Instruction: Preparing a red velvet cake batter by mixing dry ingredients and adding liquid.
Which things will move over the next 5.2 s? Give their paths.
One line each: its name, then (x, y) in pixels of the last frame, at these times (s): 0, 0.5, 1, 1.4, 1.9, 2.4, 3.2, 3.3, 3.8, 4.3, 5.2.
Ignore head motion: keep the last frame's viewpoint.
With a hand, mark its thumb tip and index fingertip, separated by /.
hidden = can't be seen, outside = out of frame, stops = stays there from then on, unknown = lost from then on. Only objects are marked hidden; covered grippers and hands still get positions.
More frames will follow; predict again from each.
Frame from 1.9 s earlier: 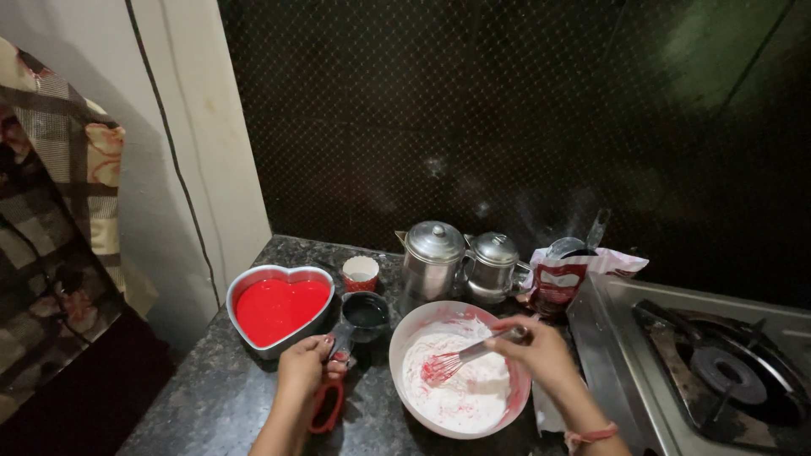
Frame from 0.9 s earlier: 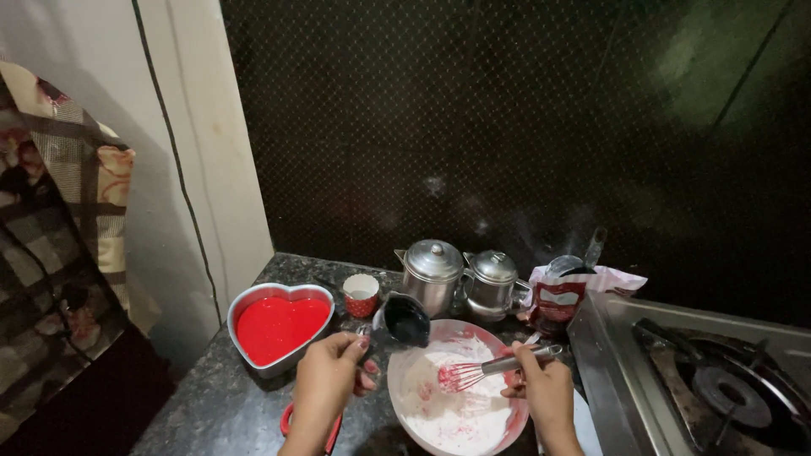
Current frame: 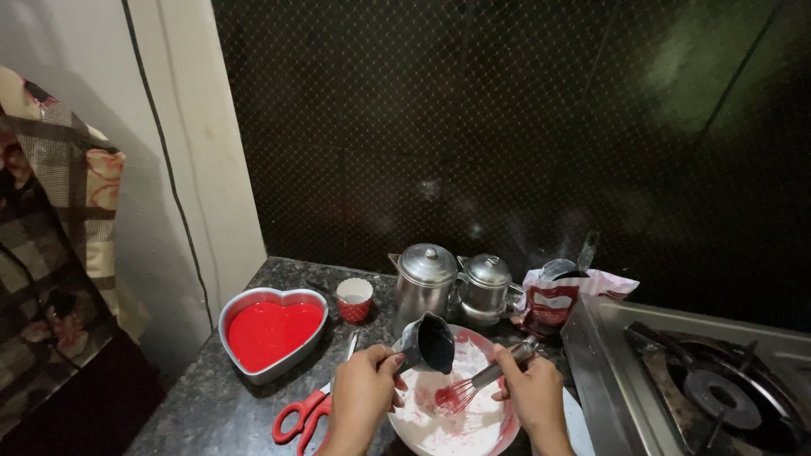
black measuring cup with grey handle: (427, 345) (426, 345) (427, 348) (426, 346) (425, 347) (414, 329) (368, 360) stops
metal whisk: (483, 379) (482, 375) (482, 375) (481, 375) (480, 375) (483, 371) (469, 386) (473, 372) (460, 365) (446, 375) (477, 394)
left hand: (399, 356)/(403, 366) (398, 358)/(401, 367) (399, 360)/(401, 372) (397, 360)/(400, 370) (398, 360)/(399, 367) (372, 349)/(381, 350) (341, 378)/(351, 385) (343, 380)/(353, 389) (336, 368)/(329, 362) (382, 369)/(386, 349) (383, 376)/(392, 350)
right hand: (498, 348)/(500, 369) (498, 347)/(494, 361) (496, 345)/(491, 360) (496, 347)/(491, 360) (494, 345)/(491, 358) (496, 344)/(496, 359) (469, 371)/(467, 378) (475, 364)/(476, 374) (467, 350)/(469, 360) (453, 357)/(452, 367) (465, 374)/(474, 389)

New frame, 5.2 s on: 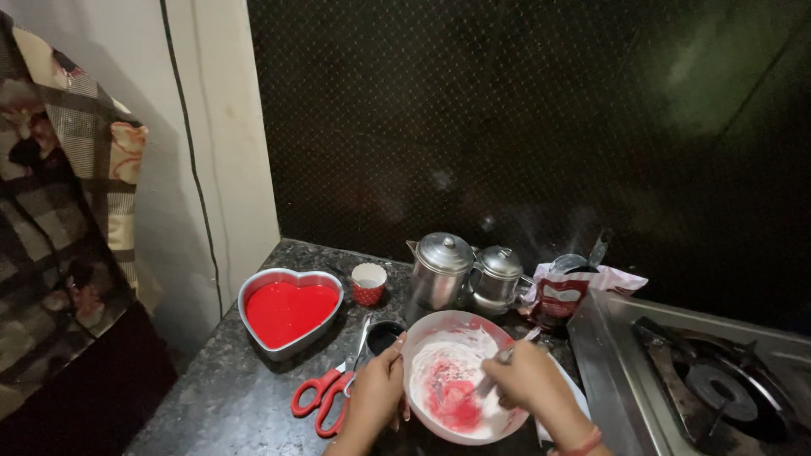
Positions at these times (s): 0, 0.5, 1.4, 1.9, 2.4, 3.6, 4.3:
metal whisk: (489, 381) (496, 392) (449, 342) (486, 356) (474, 353) (472, 341) (497, 373)
left hand: (399, 359)/(408, 335) (398, 366)/(405, 354) (403, 365)/(414, 343) (407, 359)/(416, 336) (405, 354)/(413, 333) stops
right hand: (479, 362)/(486, 376) (490, 376)/(493, 388) (454, 323)/(458, 334) (490, 345)/(498, 361) (481, 344)/(481, 350) (466, 335)/(466, 337) (515, 355)/(511, 369)

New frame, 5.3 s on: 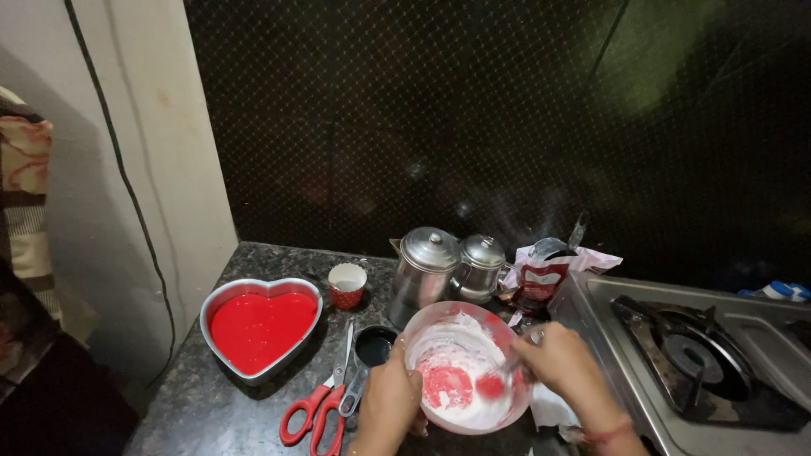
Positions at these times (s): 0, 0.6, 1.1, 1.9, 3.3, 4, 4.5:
metal whisk: (511, 361) (496, 355) (496, 371) (474, 349) (480, 343) (442, 341) (445, 343)
right hand: (512, 350)/(514, 361) (494, 347)/(499, 355) (493, 358)/(496, 377) (480, 340)/(484, 347) (484, 332)/(489, 334) (435, 338)/(434, 343) (449, 326)/(442, 334)

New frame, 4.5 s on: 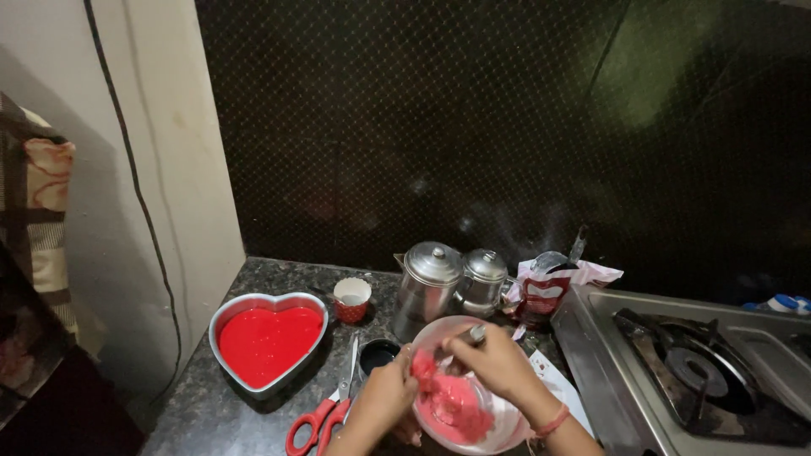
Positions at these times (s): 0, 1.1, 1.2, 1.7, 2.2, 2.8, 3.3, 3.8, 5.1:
metal whisk: (447, 353) (524, 355) (524, 369) (524, 385) (465, 344) (506, 367) (483, 394) (471, 391) (469, 393)
left hand: (409, 379)/(408, 345) (413, 391)/(390, 353) (412, 392)/(390, 352) (419, 389)/(391, 352) (404, 375)/(408, 338) (406, 375)/(406, 341) (412, 384)/(402, 342) stops
right hand: (451, 337)/(444, 345) (517, 337)/(532, 357) (520, 344)/(542, 377) (525, 354)/(533, 381) (472, 329)/(471, 337) (501, 365)/(509, 378) (473, 390)/(476, 402) (466, 373)/(463, 386) (464, 381)/(460, 390)

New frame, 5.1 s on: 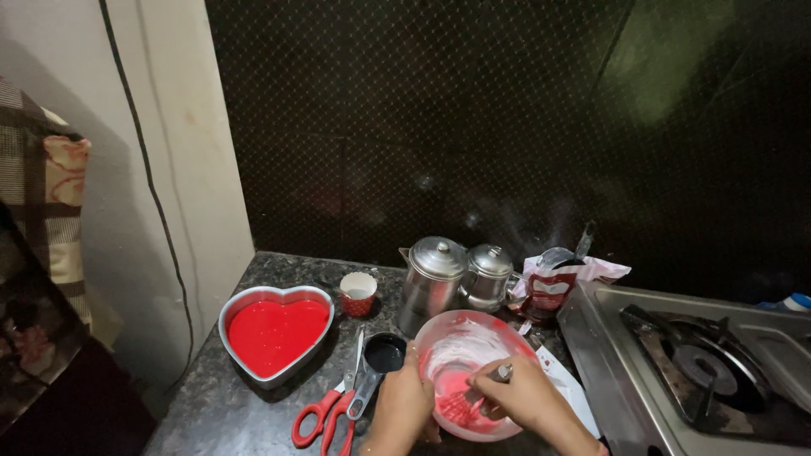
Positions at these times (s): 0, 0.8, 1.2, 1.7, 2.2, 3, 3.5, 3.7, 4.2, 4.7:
metal whisk: (478, 393) (521, 374) (466, 340) (527, 378) (472, 392) (497, 396) (473, 380) (496, 394) (510, 362) (507, 353)
left hand: (424, 381)/(408, 344) (427, 387)/(412, 349) (433, 383)/(419, 346) (434, 373)/(419, 341) (428, 380)/(412, 342) (430, 381)/(414, 340) (434, 385)/(416, 342) (430, 384)/(409, 342) (408, 386)/(398, 351) (423, 382)/(403, 347)
right hand: (472, 380)/(469, 390) (520, 355)/(525, 378) (469, 320)/(471, 330) (522, 364)/(524, 381) (463, 379)/(465, 393) (489, 388)/(492, 399) (470, 370)/(466, 375) (499, 376)/(491, 386) (535, 354)/(519, 354) (550, 343)/(533, 345)

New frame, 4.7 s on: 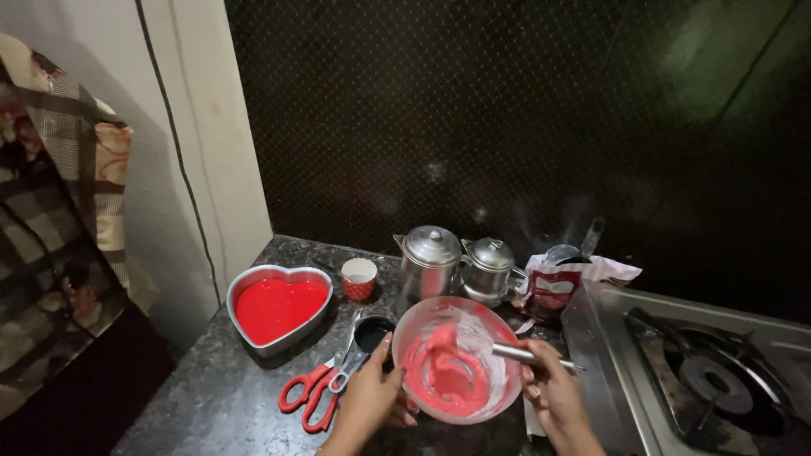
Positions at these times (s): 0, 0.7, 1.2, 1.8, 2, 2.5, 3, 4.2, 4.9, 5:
metal whisk: (495, 350) (517, 351) (515, 359) (515, 362) (514, 365) (502, 368) (503, 368) (507, 372) (492, 376) (494, 377)
right hand: (541, 344)/(524, 344) (558, 359)/(536, 357) (562, 364)/(537, 363) (563, 368)/(534, 368) (564, 369)/(533, 368) (553, 365)/(518, 363) (558, 362)/(524, 360) (572, 370)/(536, 364) (536, 365)/(508, 361) (533, 365)/(509, 361)

